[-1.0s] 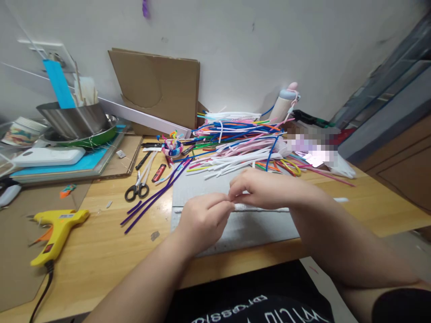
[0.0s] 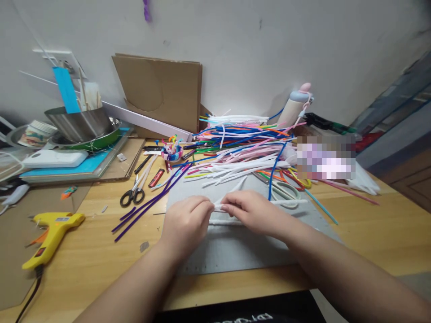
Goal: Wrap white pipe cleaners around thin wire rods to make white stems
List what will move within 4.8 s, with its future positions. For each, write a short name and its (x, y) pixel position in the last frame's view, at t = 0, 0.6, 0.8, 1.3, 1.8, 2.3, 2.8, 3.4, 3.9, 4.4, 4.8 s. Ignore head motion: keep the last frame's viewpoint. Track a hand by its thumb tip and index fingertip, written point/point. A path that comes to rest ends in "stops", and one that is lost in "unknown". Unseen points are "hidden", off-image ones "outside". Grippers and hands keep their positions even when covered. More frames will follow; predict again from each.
wire rod wrapped in white pipe cleaner: (236, 206) (243, 212) (242, 212) (246, 203) (246, 199) (259, 195) (261, 185) (270, 183) (264, 201) (257, 191) (261, 204)
white pipe cleaner: (232, 190) (238, 193) (239, 193) (219, 211) (224, 195) (231, 189) (239, 180) (194, 180) (227, 194) (185, 194) (227, 192)
left hand: (211, 209)/(215, 210) (221, 212)/(225, 207) (222, 212)/(220, 212) (219, 211)/(218, 218) (223, 198)/(221, 203) (237, 189)/(235, 188) (242, 190)/(249, 183) (235, 191)/(235, 197) (225, 191)/(224, 192) (238, 215)/(242, 213) (224, 188)/(220, 192)
right hand: (222, 208)/(222, 214) (226, 211)/(224, 218) (224, 210)/(221, 216) (227, 211)/(228, 216) (230, 201)/(225, 200) (244, 193)/(234, 190) (255, 182)/(248, 183) (242, 196)/(233, 196) (250, 207)/(243, 206) (245, 195)/(234, 192) (251, 210)/(244, 207)

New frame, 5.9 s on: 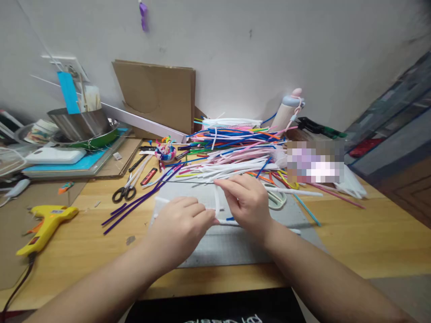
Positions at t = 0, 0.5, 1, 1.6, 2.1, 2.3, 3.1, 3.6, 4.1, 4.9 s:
wire rod wrapped in white pipe cleaner: (242, 187) (221, 198) (232, 189) (242, 188) (225, 190) (235, 187) (251, 190) (246, 192) (235, 194) (255, 194)
white pipe cleaner: (216, 205) (204, 192) (200, 191) (217, 204) (212, 199) (220, 202) (215, 204) (213, 208) (206, 207) (201, 195)
left hand: (217, 220)/(208, 224) (201, 190)/(199, 195) (198, 192)/(196, 194) (216, 219)/(209, 222) (209, 202)/(206, 212) (220, 221)/(211, 231) (214, 221)/(208, 224) (212, 225)/(203, 231) (204, 217)/(204, 222) (194, 203)/(196, 204)
right hand: (225, 187)/(213, 182) (221, 202)/(213, 198) (222, 193)/(210, 190) (226, 190)/(211, 184) (224, 196)/(213, 189) (225, 189)/(215, 182) (221, 191)/(210, 188) (221, 194)/(208, 188) (221, 198)/(207, 194) (224, 197)/(206, 193)

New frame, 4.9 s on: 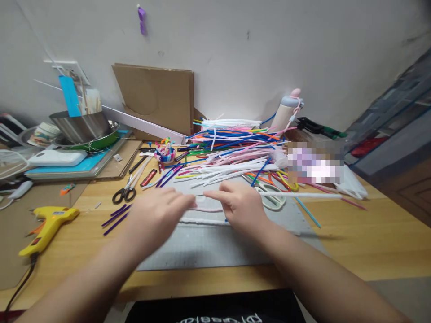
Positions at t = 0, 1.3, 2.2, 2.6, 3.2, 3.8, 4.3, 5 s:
wire rod wrapped in white pipe cleaner: (253, 195) (224, 201) (245, 195) (224, 195) (232, 191) (235, 190) (227, 196) (227, 192)
white pipe cleaner: (198, 196) (187, 195) (202, 204) (193, 198) (198, 200) (197, 201) (185, 206) (196, 222)
left hand: (191, 204)/(193, 206) (181, 184)/(180, 188) (198, 216)/(198, 220) (191, 201)/(191, 207) (195, 205)/(191, 217) (195, 209)/(191, 217) (185, 199)/(187, 208) (200, 213)/(201, 210)
right hand: (222, 198)/(204, 195) (218, 204)/(200, 207) (222, 192)/(208, 189) (220, 195)/(204, 193) (224, 190)/(208, 187) (224, 190)/(210, 186) (218, 201)/(203, 206) (219, 201)/(204, 208)

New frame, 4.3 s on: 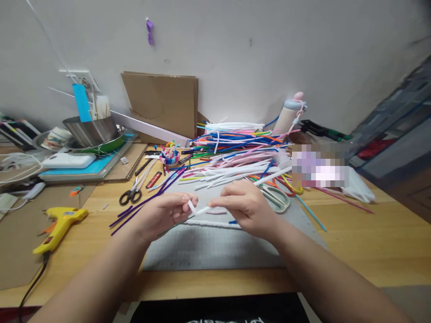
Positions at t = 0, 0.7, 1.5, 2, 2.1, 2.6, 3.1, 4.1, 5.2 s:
wire rod wrapped in white pipe cleaner: (232, 197) (232, 194) (237, 171) (234, 174) (228, 171) (238, 187) (236, 195) (238, 203) (242, 203)
white pipe cleaner: (191, 206) (202, 223) (211, 227) (207, 226) (205, 224) (197, 218) (194, 222) (206, 211) (206, 213)
left hand: (192, 200)/(193, 208) (206, 214)/(207, 211) (210, 212)/(204, 220) (209, 212)/(209, 215) (207, 209)/(206, 212) (201, 207)/(204, 201) (199, 207)/(202, 208) (202, 212)/(203, 214) (206, 214)/(203, 225)
right hand: (223, 202)/(209, 207) (224, 203)/(210, 209) (229, 177)/(224, 176) (222, 181)/(220, 186) (227, 179)/(225, 186) (215, 197)/(214, 195) (216, 201)/(215, 203) (212, 209)/(211, 211) (217, 214)/(215, 218)

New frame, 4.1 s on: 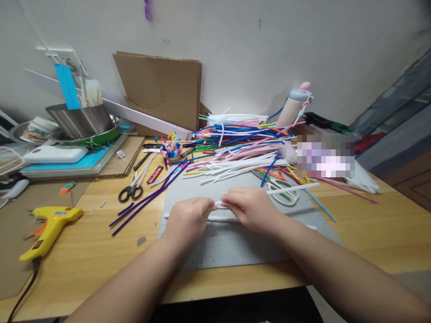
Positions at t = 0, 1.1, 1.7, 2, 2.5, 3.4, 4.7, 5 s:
wire rod wrapped in white pipe cleaner: (253, 196) (257, 196) (242, 187) (242, 188) (253, 183) (251, 194) (245, 187) (245, 190)
white pipe cleaner: (217, 205) (217, 208) (207, 208) (209, 213) (212, 220) (204, 216) hidden (196, 221)
left hand: (214, 207)/(213, 209) (217, 209)/(214, 221) (208, 198)/(207, 199) (208, 201)/(209, 206) (216, 209)/(213, 216) (209, 202)/(210, 204) (209, 200)/(209, 207) (217, 207)/(214, 217)
right hand: (224, 203)/(222, 205) (229, 208)/(227, 213) (231, 192)/(228, 193) (229, 194)/(227, 195) (231, 196)/(227, 198) (227, 199)/(229, 203) (232, 191)/(232, 195) (235, 194)/(235, 199)

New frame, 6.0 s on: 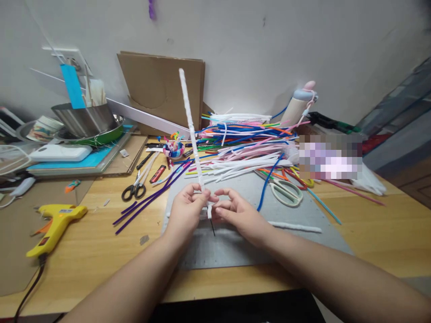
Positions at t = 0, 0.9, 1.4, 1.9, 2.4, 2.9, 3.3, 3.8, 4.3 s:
wire rod wrapped in white pipe cleaner: (194, 144) (192, 146) (194, 132) (193, 138) (193, 138) (184, 144) (182, 140) (155, 134) (142, 136)
white pipe cleaner: (210, 210) (223, 197) (225, 192) (224, 191) (223, 190) (223, 189) (224, 194) (219, 192) (222, 185)
left hand: (213, 190)/(203, 192) (218, 195)/(213, 200) (219, 198)/(214, 198) (220, 197)/(216, 202) (218, 196)/(214, 205) (216, 195)/(214, 202) (216, 195)/(212, 205) (212, 193)/(209, 200) (216, 196)/(215, 196)
right hand: (214, 209)/(215, 198) (214, 208)/(216, 211) (215, 204)/(219, 209) (215, 205)/(218, 209) (213, 206)/(216, 211) (216, 205)/(218, 215) (217, 205)/(217, 211) (213, 209)/(221, 210) (223, 206)/(223, 217)

